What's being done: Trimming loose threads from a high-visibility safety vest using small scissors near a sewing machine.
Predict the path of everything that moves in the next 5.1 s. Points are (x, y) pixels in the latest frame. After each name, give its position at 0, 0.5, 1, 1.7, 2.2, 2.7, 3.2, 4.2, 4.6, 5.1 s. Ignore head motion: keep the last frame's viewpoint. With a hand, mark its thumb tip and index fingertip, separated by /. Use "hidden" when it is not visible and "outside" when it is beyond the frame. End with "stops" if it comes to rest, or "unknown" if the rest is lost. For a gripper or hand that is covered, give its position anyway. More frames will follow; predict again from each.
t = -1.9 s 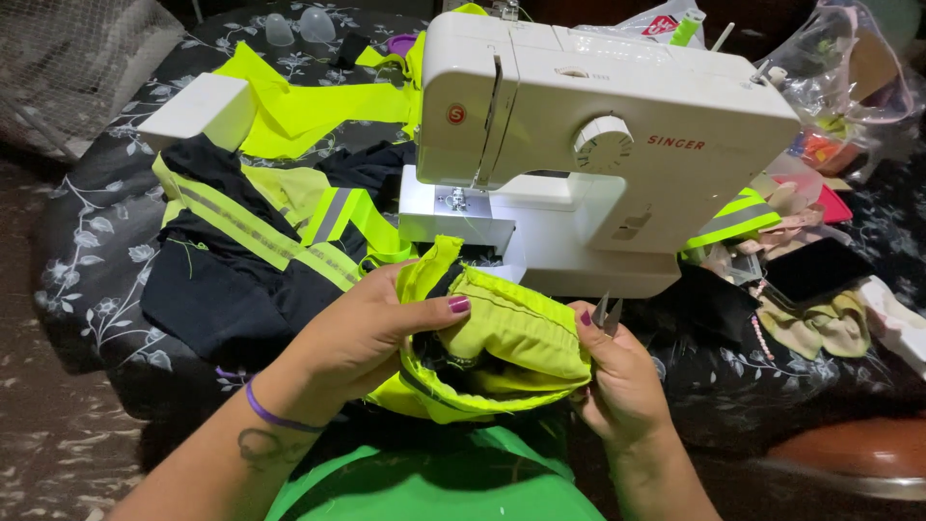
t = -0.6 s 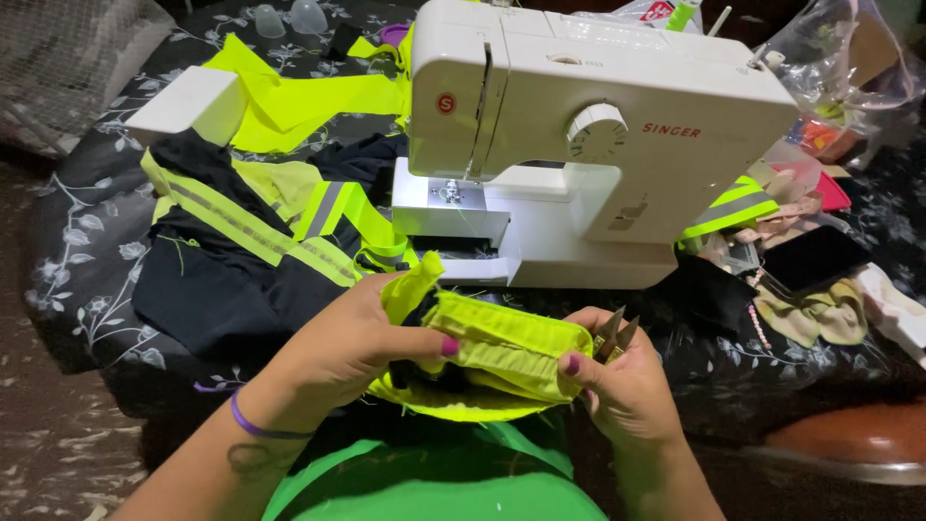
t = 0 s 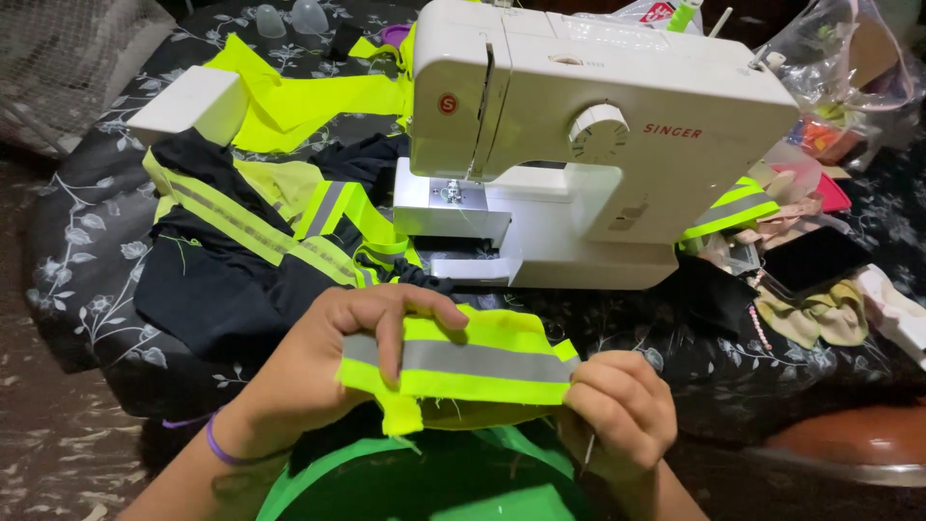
neon yellow and navy safety vest: (326, 272) (321, 285) (323, 293) (326, 294) (330, 286) (318, 273) (282, 262) (294, 300) (317, 286) (275, 287)
small metal thread snips: (589, 446) (568, 413) (549, 382) (567, 355) (567, 366) (573, 373) (528, 406) (414, 491) (405, 429) (399, 378)
left hand: (434, 376)/(386, 387) (428, 443)/(420, 447) (439, 435)/(451, 316) (461, 362)/(476, 278) (441, 340)/(459, 272) (445, 385)/(430, 330) (435, 328)/(440, 272) (391, 417)/(395, 415) (367, 472)/(373, 464) (293, 498)/(300, 483)
right hand: (556, 409)/(566, 391) (487, 453)/(487, 393) (489, 400)/(503, 371) (512, 365)/(507, 369) (522, 372)/(521, 367) (547, 344)/(541, 343) (542, 358)/(527, 328) (415, 455)/(386, 391) (390, 440)/(425, 387) (377, 381)/(378, 360)

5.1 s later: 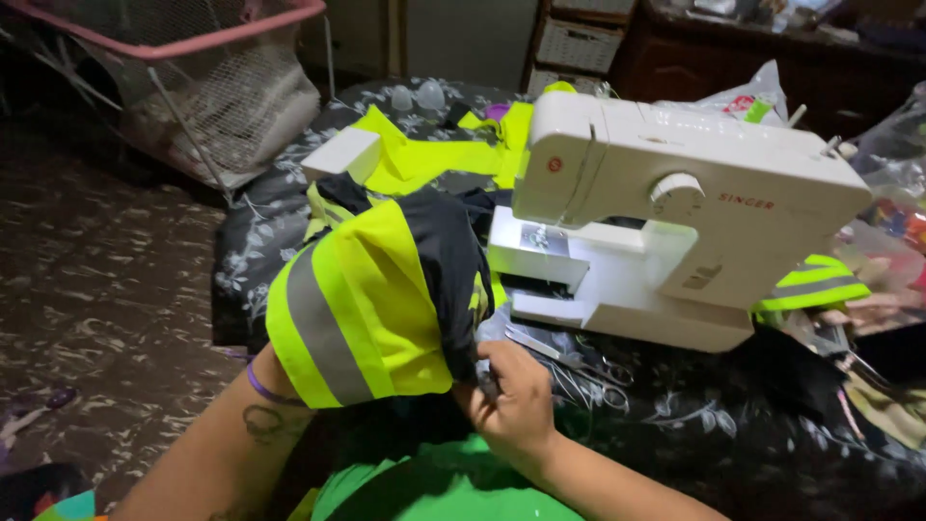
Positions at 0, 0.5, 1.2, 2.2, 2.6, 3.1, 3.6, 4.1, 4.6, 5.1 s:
neon yellow and navy safety vest: (388, 297) (383, 342) (400, 298) (396, 327) (393, 312) (395, 313) (485, 309) (502, 315) (525, 327) (569, 344)
small metal thread snips: (488, 381) (416, 401) (273, 441) (457, 275) (495, 257) (510, 277) (594, 304) (655, 301) (709, 336) (720, 366)
left hand: (360, 493)/(368, 480) (316, 518)/(323, 497) outside/(321, 494) (305, 472)/(312, 422) (308, 429)/(319, 363) (352, 380)/(364, 320) (469, 276)/(468, 279) (501, 247)/(495, 260) (516, 255)/(509, 278) (533, 270)/(523, 313)
right hand: (469, 380)/(473, 362) (439, 181)/(472, 204) (247, 440)/(311, 419) (421, 282)/(420, 288) (460, 256)/(462, 265) (478, 272)/(502, 261) (562, 288)/(562, 278) (614, 280)/(612, 272) (654, 285)/(665, 285) (684, 301)/(689, 306)

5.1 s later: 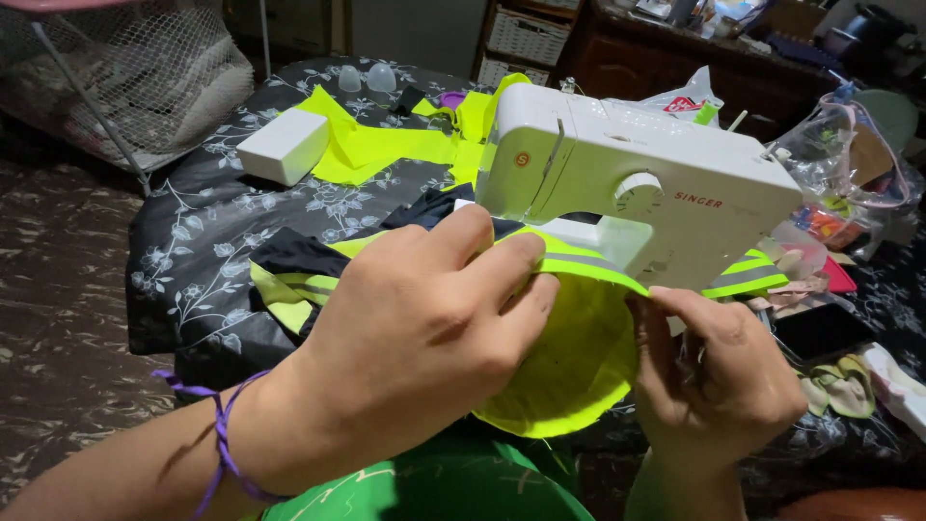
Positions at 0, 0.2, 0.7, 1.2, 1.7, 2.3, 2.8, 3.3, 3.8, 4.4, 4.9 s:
neon yellow and navy safety vest: (543, 340) (534, 343) (489, 324) (395, 310) (392, 324) (392, 330) (397, 329) (395, 320) (399, 308) stops
small metal thread snips: (686, 355) (675, 347) (633, 338) (463, 496) (486, 402) (488, 390) (482, 381) (467, 383) (484, 367) (468, 403) (483, 389)
left hand: (508, 263)/(498, 309) (512, 258)/(502, 293) (461, 261)/(461, 276) (371, 320)/(441, 317) (390, 412)/(396, 405) (360, 366)/(315, 409) (398, 387)/(413, 342) (388, 355)/(398, 318) (417, 352)/(423, 332) (412, 364)/(429, 353) (416, 364)/(430, 344)
right hand: (650, 292)/(655, 296) (632, 294)/(638, 295) (583, 296)/(592, 298) (446, 443)/(445, 417) (445, 389)/(456, 366) (480, 370)/(465, 368) (438, 381)/(454, 355) (435, 368)/(446, 369) (439, 361)/(454, 344) (447, 382)/(454, 379) (435, 376)/(445, 371)

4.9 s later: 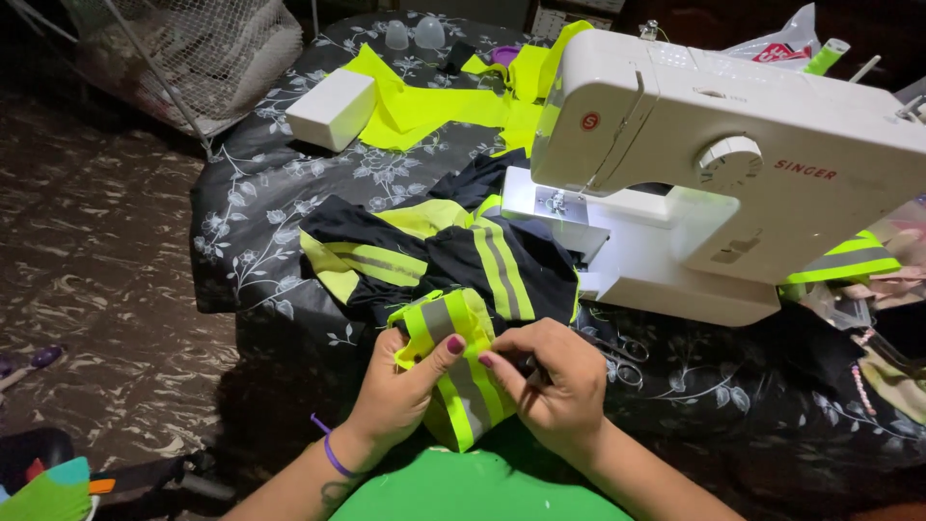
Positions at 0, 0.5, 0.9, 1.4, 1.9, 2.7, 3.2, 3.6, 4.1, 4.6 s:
small metal thread snips: (532, 372) (519, 353) (513, 349) (517, 375) (520, 393) (509, 387) (507, 389) (531, 365) (525, 362) (524, 359)
left hand: (462, 341)/(477, 320) (472, 348)/(473, 320) (455, 326)/(449, 301) (447, 319)/(441, 301) (456, 327)/(453, 297) (454, 369)/(474, 350) (470, 353)/(475, 337) (469, 344)/(460, 322) (471, 345)/(461, 320) (469, 342)/(460, 311)
right hand: (482, 355)/(493, 350) (493, 344)/(494, 352) (484, 335)/(495, 342) (494, 361)/(502, 361) (505, 365)/(505, 348) (493, 360)/(493, 359) (490, 360)/(494, 347) (505, 343)/(506, 351) stops

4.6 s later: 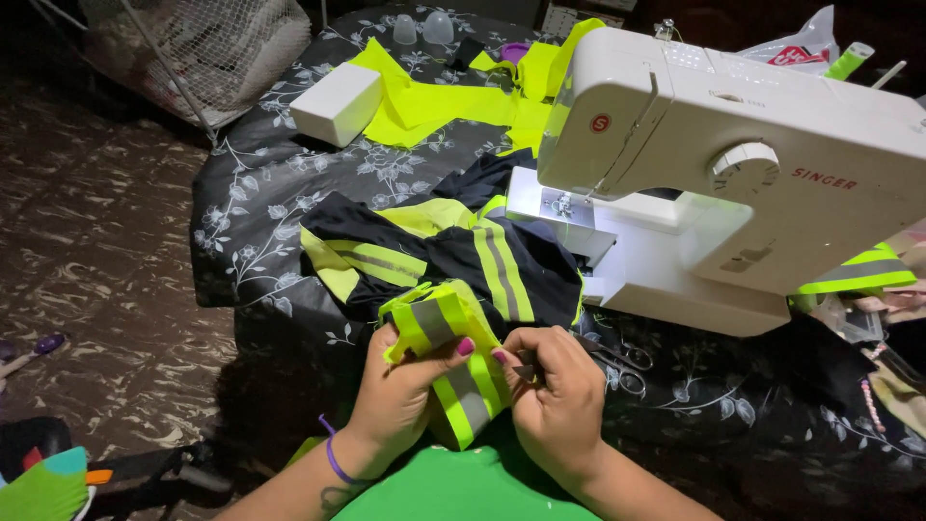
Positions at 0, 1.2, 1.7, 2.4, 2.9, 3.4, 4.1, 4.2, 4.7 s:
small metal thread snips: (527, 369) (530, 369) (533, 354) (513, 466) (561, 362) (559, 371) (556, 384) (558, 380) (568, 407)
left hand: (471, 349)/(463, 317) (455, 332)/(451, 309) (491, 369)/(506, 349) (468, 367)/(474, 337) (481, 365)/(493, 326) (475, 368)/(481, 323) (493, 365)/(480, 379) (497, 370)/(504, 357) (498, 366)/(502, 354)
right hand: (502, 349)/(506, 362) (497, 353)/(504, 352) (499, 358)/(501, 315) (471, 457)/(474, 415) (518, 347)/(520, 359) (520, 361)/(522, 361) (503, 379)/(520, 379) (506, 390)/(521, 369) (512, 421)/(526, 409)

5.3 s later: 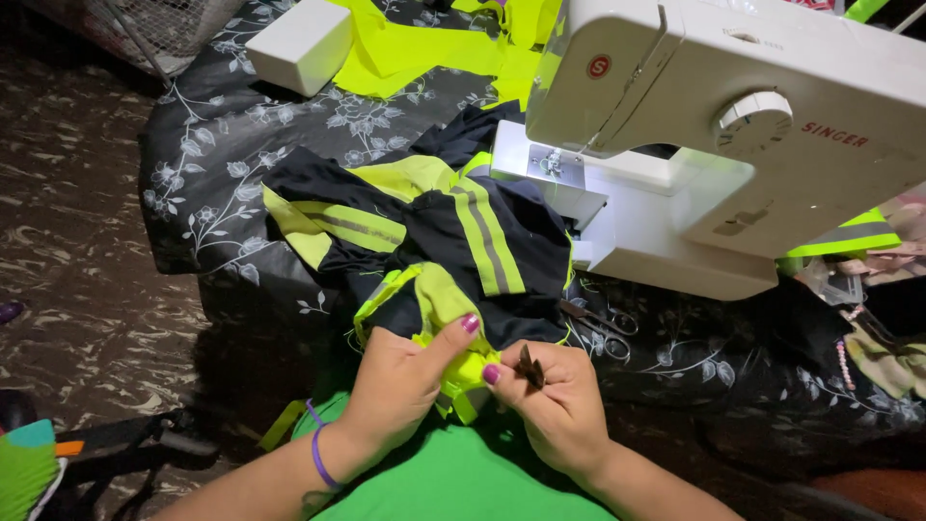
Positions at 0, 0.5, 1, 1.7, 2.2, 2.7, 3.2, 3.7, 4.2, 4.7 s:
neon yellow and navy safety vest: (428, 258) (427, 258) (433, 260) (442, 236) (470, 240) (491, 234) (484, 234) stops
small metal thread snips: (530, 370) (525, 385) (554, 364) (598, 308) (597, 343) (595, 372) (593, 373) (590, 378) stops
left hand: (475, 323)/(408, 378) (476, 317)/(414, 367) (471, 309)/(412, 360) (546, 320)/(503, 322) (570, 322)/(561, 321) (586, 341)/(586, 328) (582, 337)/(583, 332) (577, 338)/(577, 333) (572, 343)/(570, 342) (572, 341)/(573, 344)
right hand: (486, 369)/(497, 402) (487, 375)/(495, 403) (516, 353)/(525, 374) (557, 307)/(550, 323) (630, 353)/(590, 408) (607, 347)/(588, 395) (604, 347)/(587, 393) (597, 354)/(592, 397) (604, 362)/(592, 407) (600, 360)/(615, 409)

